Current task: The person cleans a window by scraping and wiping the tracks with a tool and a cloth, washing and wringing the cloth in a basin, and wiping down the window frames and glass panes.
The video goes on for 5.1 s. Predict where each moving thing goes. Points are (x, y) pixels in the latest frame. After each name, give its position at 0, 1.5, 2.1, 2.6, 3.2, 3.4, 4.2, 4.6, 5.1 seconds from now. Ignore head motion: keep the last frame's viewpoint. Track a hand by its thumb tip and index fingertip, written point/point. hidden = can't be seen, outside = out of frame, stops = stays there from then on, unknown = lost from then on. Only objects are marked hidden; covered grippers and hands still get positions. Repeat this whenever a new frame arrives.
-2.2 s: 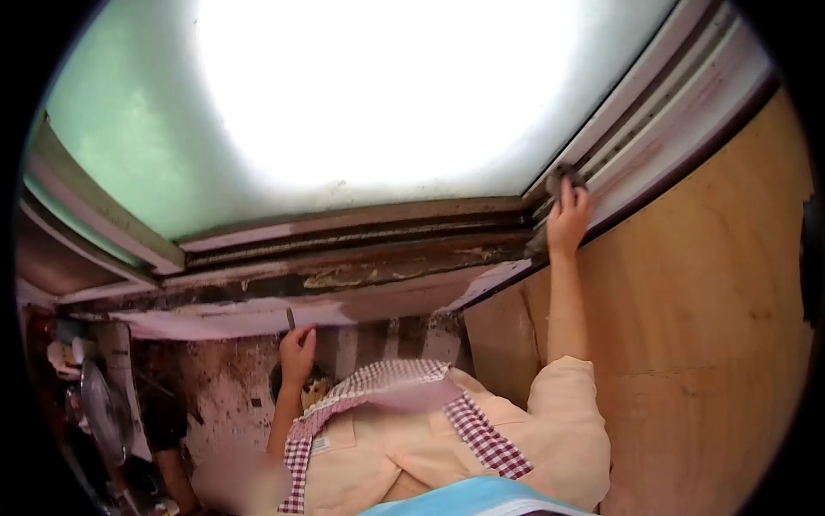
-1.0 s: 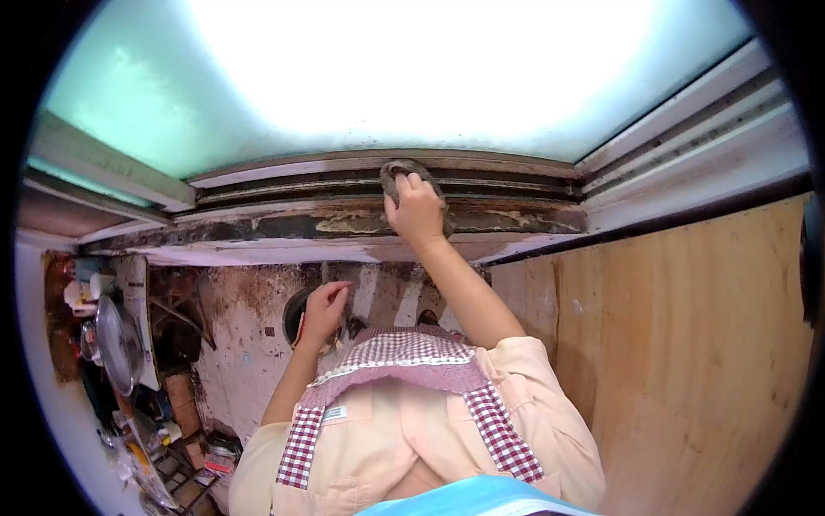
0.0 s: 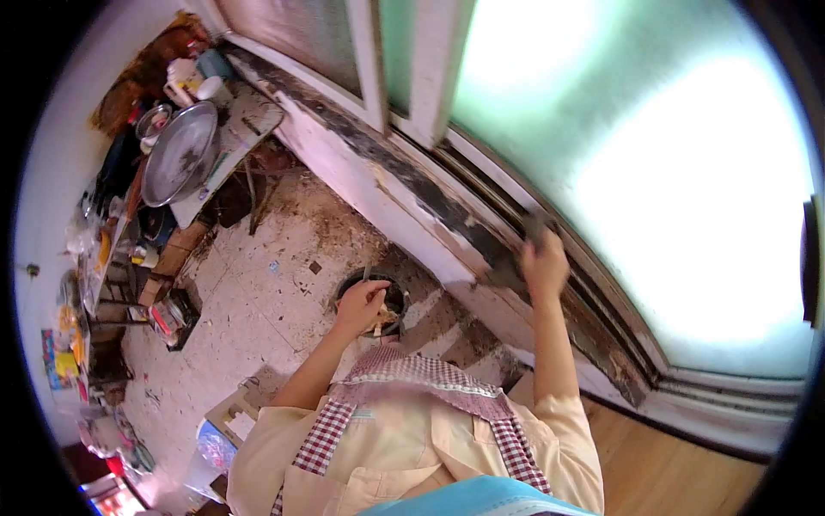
grey-brown cleaning cloth: (528, 235) (453, 167) (448, 171) (391, 143) (471, 295) (483, 349) (497, 401) (431, 355) (181, 225)
thin metal scraper tool: (365, 277) hidden (340, 277) (300, 293) (402, 177) (410, 175) (339, 263) (235, 254) (155, 246)
left hand: (381, 293)/(384, 284) (381, 268)/(379, 269) (355, 287)/(356, 285) (316, 297)/(317, 295) (442, 158)/(442, 158) (446, 152)/(447, 157) (350, 283)/(347, 268) (259, 295)/(254, 265) (158, 241)/(163, 234)
right hand: (528, 240)/(538, 227) (449, 180)/(465, 174) (448, 187)/(456, 175) (395, 161)/(398, 146) (467, 306)/(482, 297) (473, 359)/(488, 350) (494, 406)/(504, 399) (424, 359)/(438, 353) (184, 230)/(192, 209)

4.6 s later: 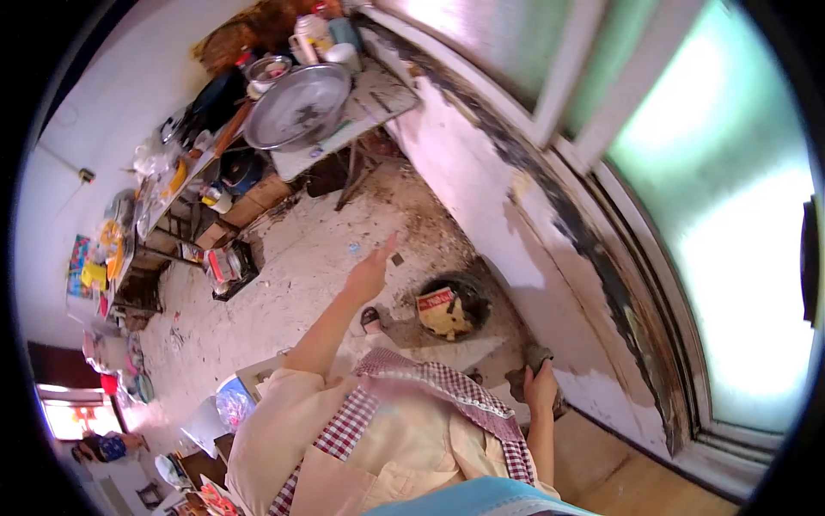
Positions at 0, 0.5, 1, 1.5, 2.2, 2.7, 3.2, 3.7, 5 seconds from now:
grey-brown cleaning cloth: (534, 365) (310, 169) (274, 90) (310, 123) (309, 117) (290, 100) (303, 118) (284, 89) (279, 78)
thin metal scraper tool: (366, 217) (260, 184) hidden hidden hidden hidden hidden hidden hidden
left hand: (383, 266)/(389, 233) (267, 179)/(273, 175) (256, 94)/(259, 99) (290, 130)/(294, 126) (286, 117)/(288, 114) (277, 98)/(284, 96) (286, 116)/(293, 111) (266, 86)/(273, 85) (263, 69)/(275, 70)
right hand: (528, 368)/(540, 365) (317, 174)/(329, 157) (273, 85)/(285, 78) (311, 136)/(317, 134) (301, 129)/(310, 122) (299, 102)/(305, 100) (290, 138)/(304, 121) (288, 105)/(301, 100) (293, 75)/(295, 76)

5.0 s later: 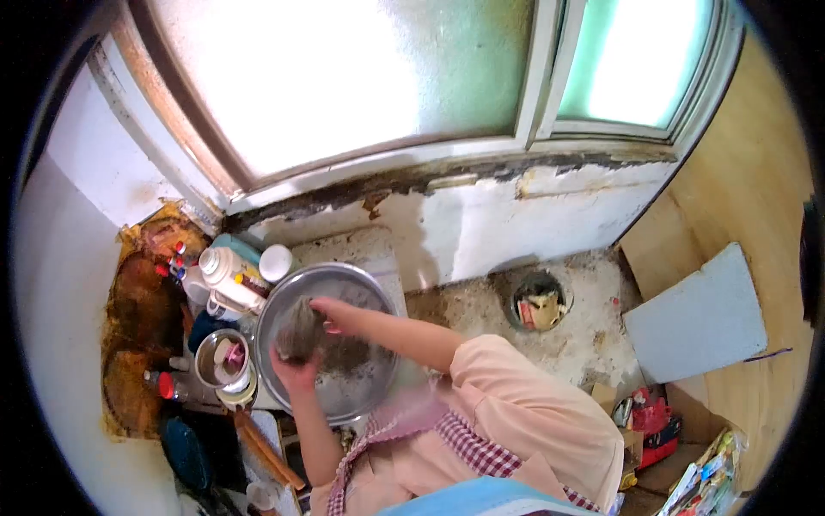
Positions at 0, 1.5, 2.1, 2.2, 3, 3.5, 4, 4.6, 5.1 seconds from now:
grey-brown cleaning cloth: (299, 329) (337, 338) (313, 339) (315, 345) (320, 340) (591, 294) (639, 249) (666, 186) (699, 136)
left hand: (272, 340)/(285, 326) (354, 350)/(324, 342) (301, 338)/(323, 328) (308, 345)/(323, 336) (333, 350)/(310, 336) (587, 299)/(579, 294) (626, 236)/(622, 234) (671, 174)/(669, 179) (673, 175)/(668, 168)
right hand: (309, 309)/(303, 311) (321, 333)/(327, 323) (298, 321)/(296, 318) (295, 332)/(296, 327) (355, 324)/(358, 310) (600, 286)/(591, 284) (652, 251)/(648, 250) (660, 206)/(664, 190) (699, 137)/(701, 136)

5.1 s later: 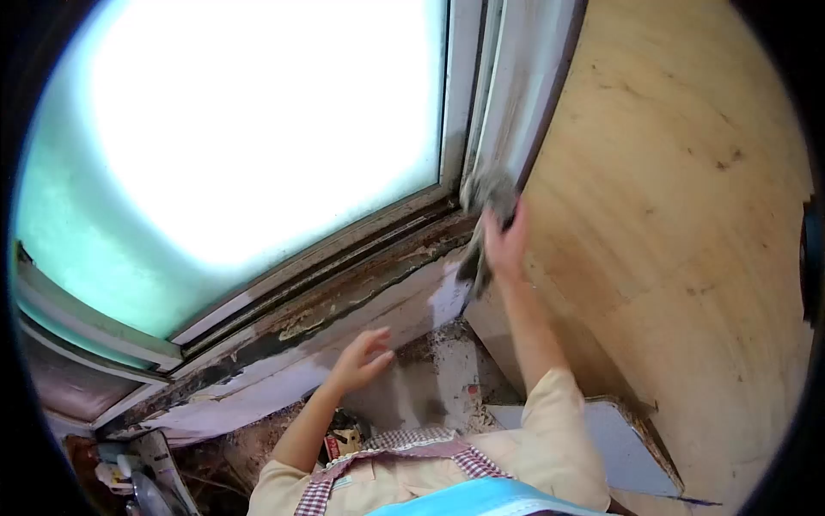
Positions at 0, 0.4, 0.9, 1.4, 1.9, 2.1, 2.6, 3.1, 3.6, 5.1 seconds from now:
grey-brown cleaning cloth: (491, 200) (486, 153) (474, 203) (471, 210) (449, 191) (442, 182) (419, 208) (378, 229) (292, 278) (288, 281)
left hand: (388, 357)/(386, 332) (362, 378)/(358, 366) (373, 373)/(372, 363) (375, 377)/(372, 367) (371, 378)/(369, 367) (357, 384)/(353, 373) (345, 395)/(341, 385) (323, 417)/(318, 409) (301, 306)/(288, 290) (302, 276)/(298, 281)
right hand: (485, 209)/(503, 194) (480, 163)/(500, 152) (472, 201)/(482, 192) (475, 208)/(483, 207) (455, 203)/(463, 194) (430, 195)/(446, 190) (416, 216)/(412, 213) (376, 234)/(375, 226) (323, 278)/(323, 262) (321, 283)/(318, 263)

